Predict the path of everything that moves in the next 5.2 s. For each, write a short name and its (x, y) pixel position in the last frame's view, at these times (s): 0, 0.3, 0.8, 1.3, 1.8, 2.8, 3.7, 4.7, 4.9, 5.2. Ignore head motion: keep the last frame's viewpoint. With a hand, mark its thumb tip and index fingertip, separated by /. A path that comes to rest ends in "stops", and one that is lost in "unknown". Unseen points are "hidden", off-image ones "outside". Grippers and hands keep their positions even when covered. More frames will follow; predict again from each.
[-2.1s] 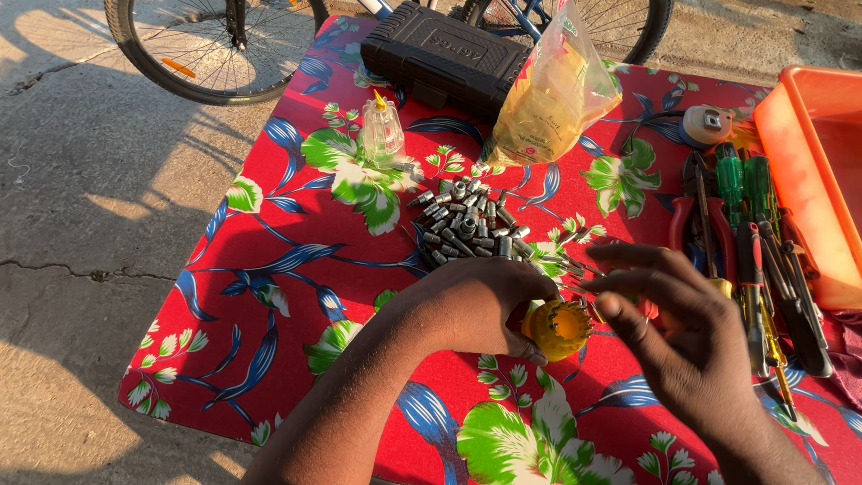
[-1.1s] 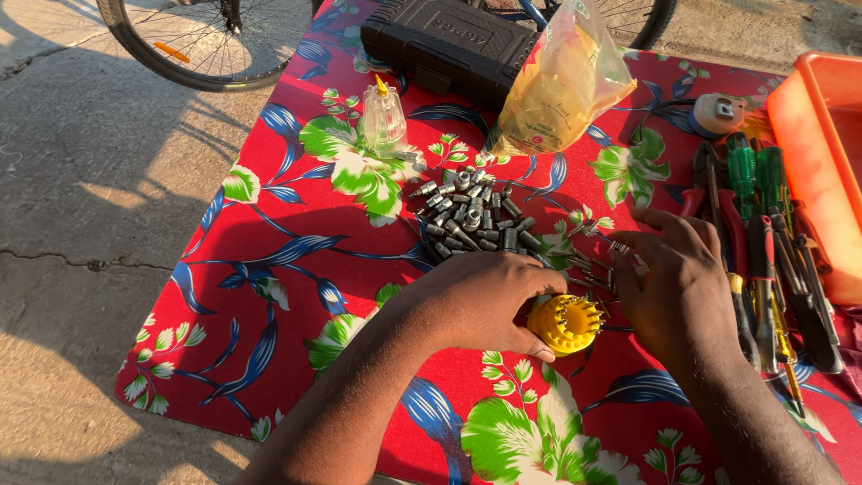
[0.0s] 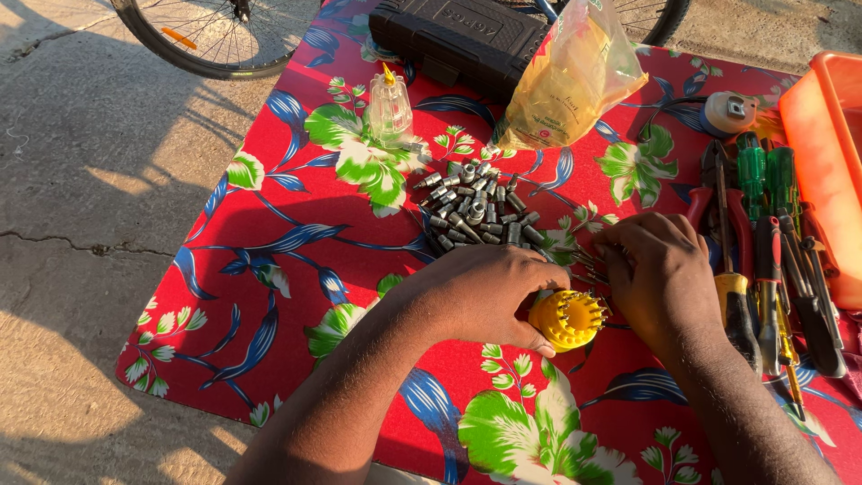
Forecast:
small metal screwdriver bit: hidden hidden (628, 266) (583, 307) (571, 318) (581, 307) hidden hidden hidden hidden
left hand: (544, 361)/(560, 290) (545, 360)/(560, 289) (544, 357)/(550, 291) (539, 352)/(565, 291) (541, 353)/(570, 296) (544, 355)/(566, 296) (549, 354)/(560, 283) stops
right hand: (605, 251)/(603, 236) (611, 255)/(612, 237) (646, 248)/(644, 237) (601, 324)/(599, 299) (590, 333)/(587, 313) (593, 325)/(590, 301) (644, 276)/(631, 253) (651, 268)/(648, 256) (640, 275)/(640, 259) (637, 280)/(640, 257)

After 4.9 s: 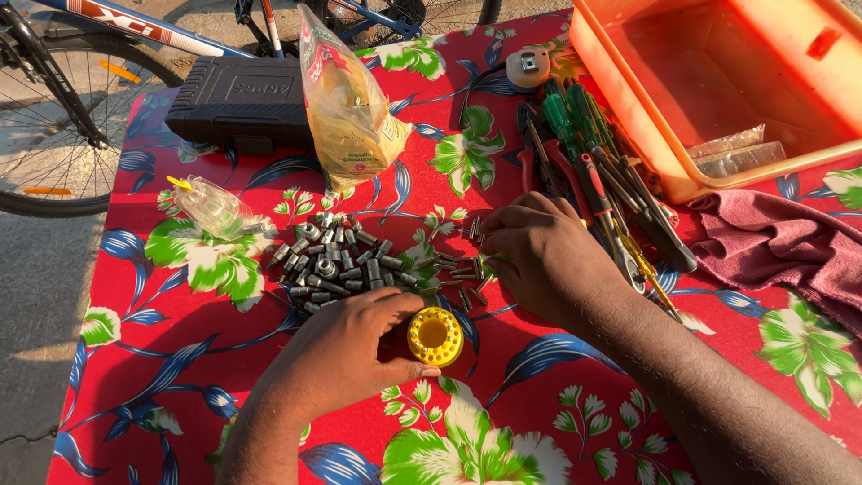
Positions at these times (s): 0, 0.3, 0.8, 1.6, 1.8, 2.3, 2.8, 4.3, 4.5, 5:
yellow round bit holder: (435, 335) (436, 339) (441, 354) stops
left hand: (433, 377)/(425, 303) (434, 379)/(426, 308) (436, 396)/(430, 321) (387, 186)/(386, 210) (394, 211)/(379, 231) (416, 246)/(415, 226) (411, 261)/(426, 246) (406, 273)/(418, 252) (409, 273)/(420, 249) (409, 270)/(421, 244)
right hand: (491, 269)/(486, 254) (489, 275)/(483, 252) (495, 275)/(485, 255) (509, 247)/(508, 234) (509, 247)/(507, 227) (492, 262)/(490, 215) (489, 265)/(486, 217) (511, 284)/(454, 255) (517, 291)/(450, 255) (522, 289)/(458, 253)

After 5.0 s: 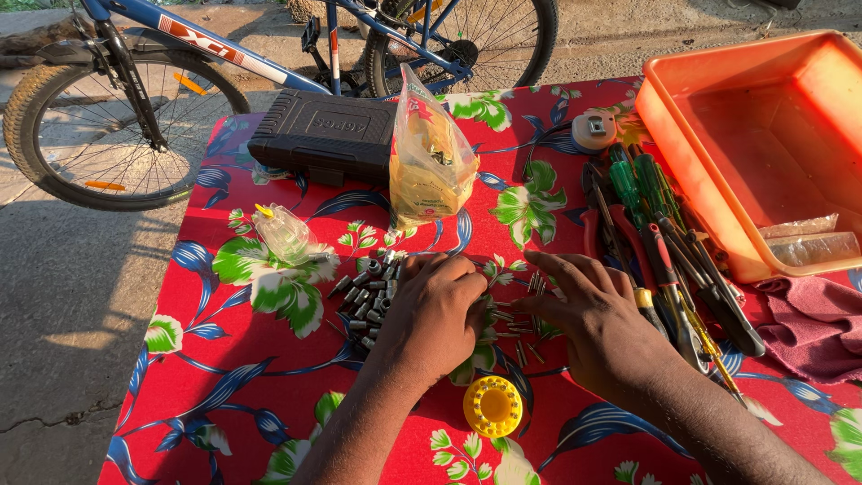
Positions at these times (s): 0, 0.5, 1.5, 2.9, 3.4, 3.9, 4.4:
left hand: (464, 313)/(479, 290) (469, 314)/(483, 285) (486, 316)/(487, 294) (470, 317)/(490, 289) (460, 300)/(486, 275) (473, 300)/(481, 283) (487, 278)/(488, 275)
right hand: (577, 347)/(515, 302) (574, 322)/(536, 302) (567, 336)/(528, 317) (546, 317)/(546, 295) (556, 311)/(551, 284) (553, 315)/(553, 280) (548, 308)/(553, 277)

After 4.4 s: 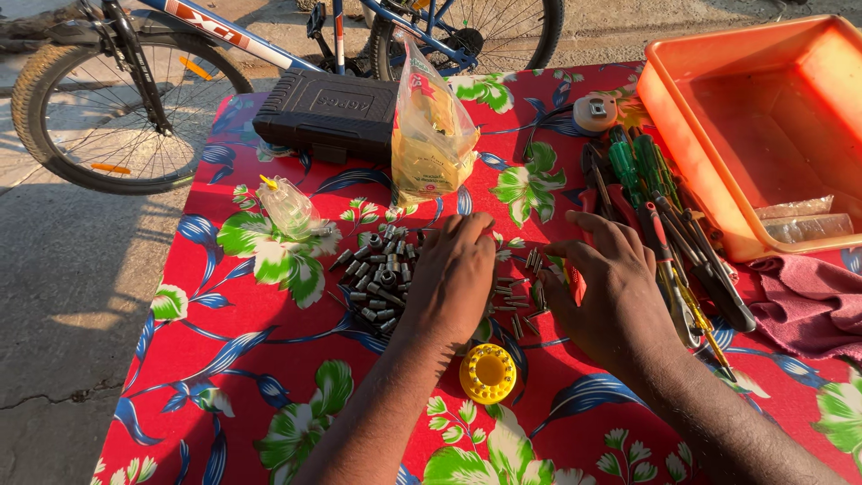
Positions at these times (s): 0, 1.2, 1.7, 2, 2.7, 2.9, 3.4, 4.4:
small metal screwdriver bit: hidden (498, 319) (485, 387) (481, 387) (478, 385) hidden hidden hidden
left hand: (485, 251)/(486, 249) (476, 222)/(467, 239) (472, 229)/(467, 241) (474, 231)/(466, 246) (475, 235)/(468, 248) (475, 235)/(467, 248) (478, 244)/(466, 248) (459, 261)/(464, 262)
right hand: (543, 279)/(548, 249) (525, 332)/(516, 324) (509, 405)/(490, 377) (502, 400)/(487, 375) (504, 405)/(483, 374) (504, 412)/(481, 379) (552, 297)/(548, 278) (524, 304)/(502, 276)

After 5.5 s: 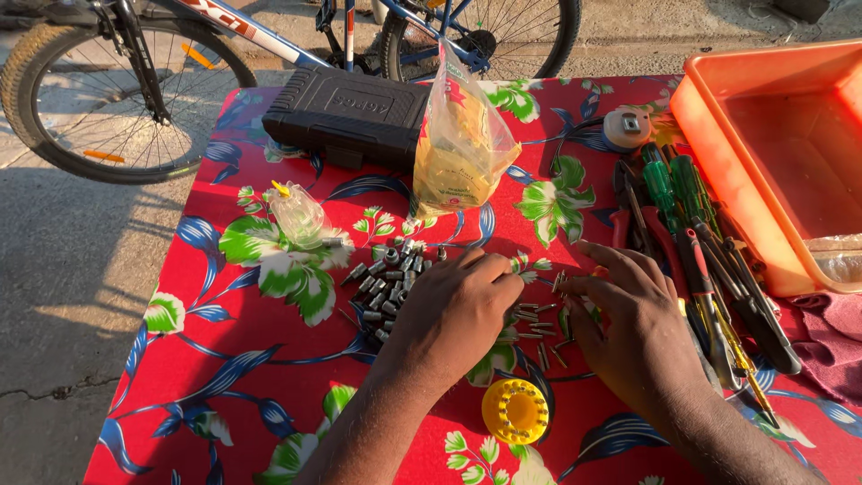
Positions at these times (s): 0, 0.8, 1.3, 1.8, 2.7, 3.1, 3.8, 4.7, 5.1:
left hand: (500, 297)/(506, 293) (499, 300)/(503, 298) (497, 295)/(501, 293) (499, 291)/(499, 280) (485, 316)/(491, 295) (484, 314)/(495, 290) (479, 314)/(498, 288) (478, 295)/(490, 296) (474, 303)/(492, 297)
right hand: (572, 310)/(566, 285) (577, 306)/(575, 277) (599, 300)/(578, 273) (593, 302)/(581, 276) (592, 299)/(586, 272) (575, 316)/(580, 279) (574, 317)/(576, 281) (567, 321)/(576, 286) (544, 340)/(552, 302)

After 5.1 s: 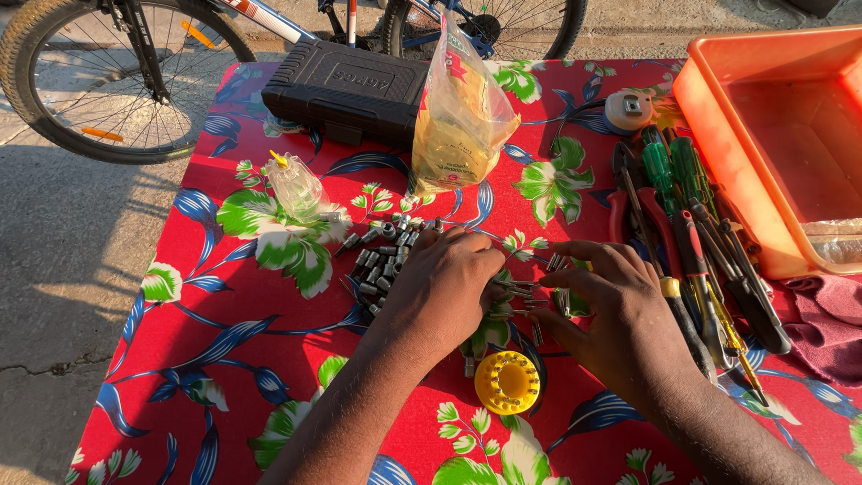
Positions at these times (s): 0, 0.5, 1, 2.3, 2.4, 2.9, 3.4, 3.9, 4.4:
small metal screwdriver bit: hidden hidden hidden hidden hidden hidden (542, 280) (546, 275) (679, 220)
left hand: (473, 280)/(490, 274) (477, 289)/(489, 275) (479, 289)/(490, 272) (481, 293)/(494, 274) (482, 290)/(495, 275) (481, 293)/(495, 274) (481, 294)/(491, 278) (535, 282)/(529, 265) (537, 260)/(519, 248)
right hand: (540, 317)/(549, 279) (537, 318)/(549, 275) (534, 319)/(540, 280) (531, 330)/(528, 279) (533, 329)/(528, 283) (532, 296)/(533, 274) (557, 280)/(557, 268) (564, 277)/(564, 262) (702, 228)/(693, 231)

